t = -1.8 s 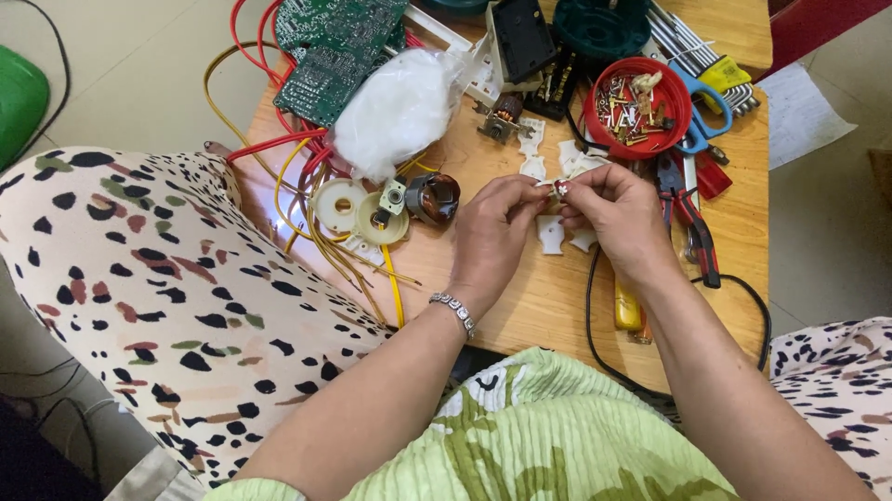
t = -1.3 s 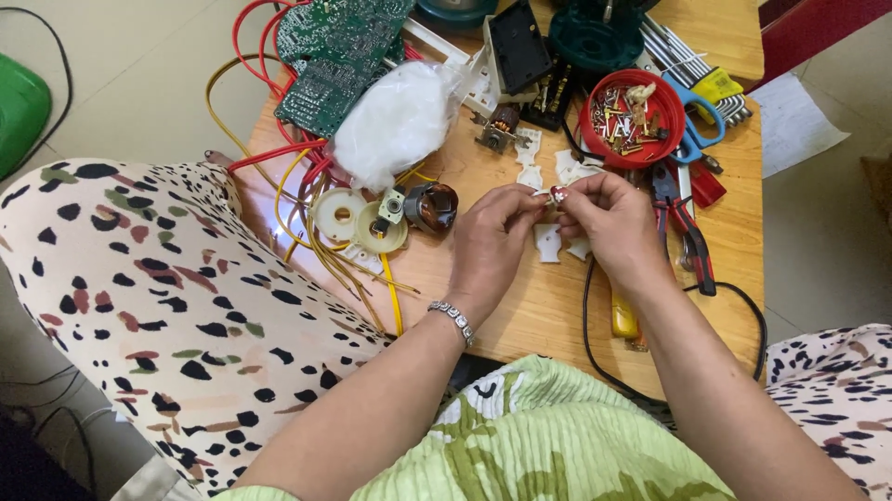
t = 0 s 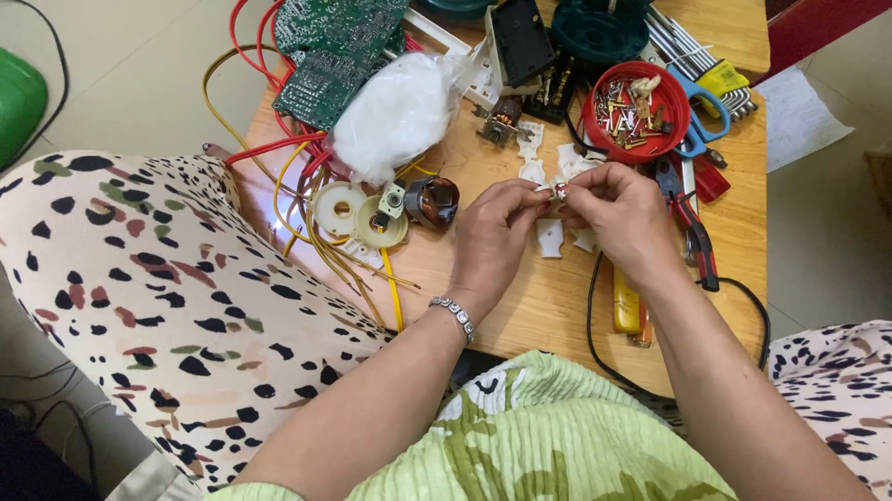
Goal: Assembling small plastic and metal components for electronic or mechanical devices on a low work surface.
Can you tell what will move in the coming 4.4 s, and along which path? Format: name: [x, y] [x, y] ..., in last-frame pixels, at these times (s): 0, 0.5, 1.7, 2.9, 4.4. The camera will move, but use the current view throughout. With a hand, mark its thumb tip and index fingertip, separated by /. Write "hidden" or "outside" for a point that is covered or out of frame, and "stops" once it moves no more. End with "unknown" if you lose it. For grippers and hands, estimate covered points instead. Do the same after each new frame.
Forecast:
left hand: [543, 206]/[548, 199] [543, 204]/[548, 197] [544, 210]/[543, 197] [539, 202]/[534, 172] [548, 191]/[544, 159]

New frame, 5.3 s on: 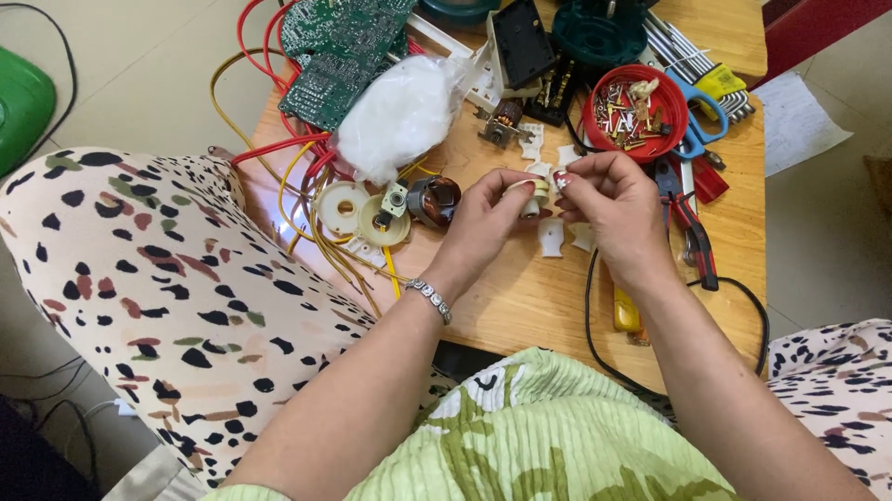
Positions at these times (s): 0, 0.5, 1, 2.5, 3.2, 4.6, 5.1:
left hand: [538, 187]/[544, 180] [536, 195]/[542, 184] [537, 195]/[542, 181] [540, 202]/[542, 189] [540, 208]/[545, 194] [541, 207]/[545, 194] [537, 199]/[543, 185]
right hand: [562, 180]/[570, 171] [559, 189]/[557, 177] [561, 187]/[562, 179] [554, 197]/[561, 191] [556, 201]/[563, 195] [553, 195]/[559, 191] [559, 191]/[562, 187]

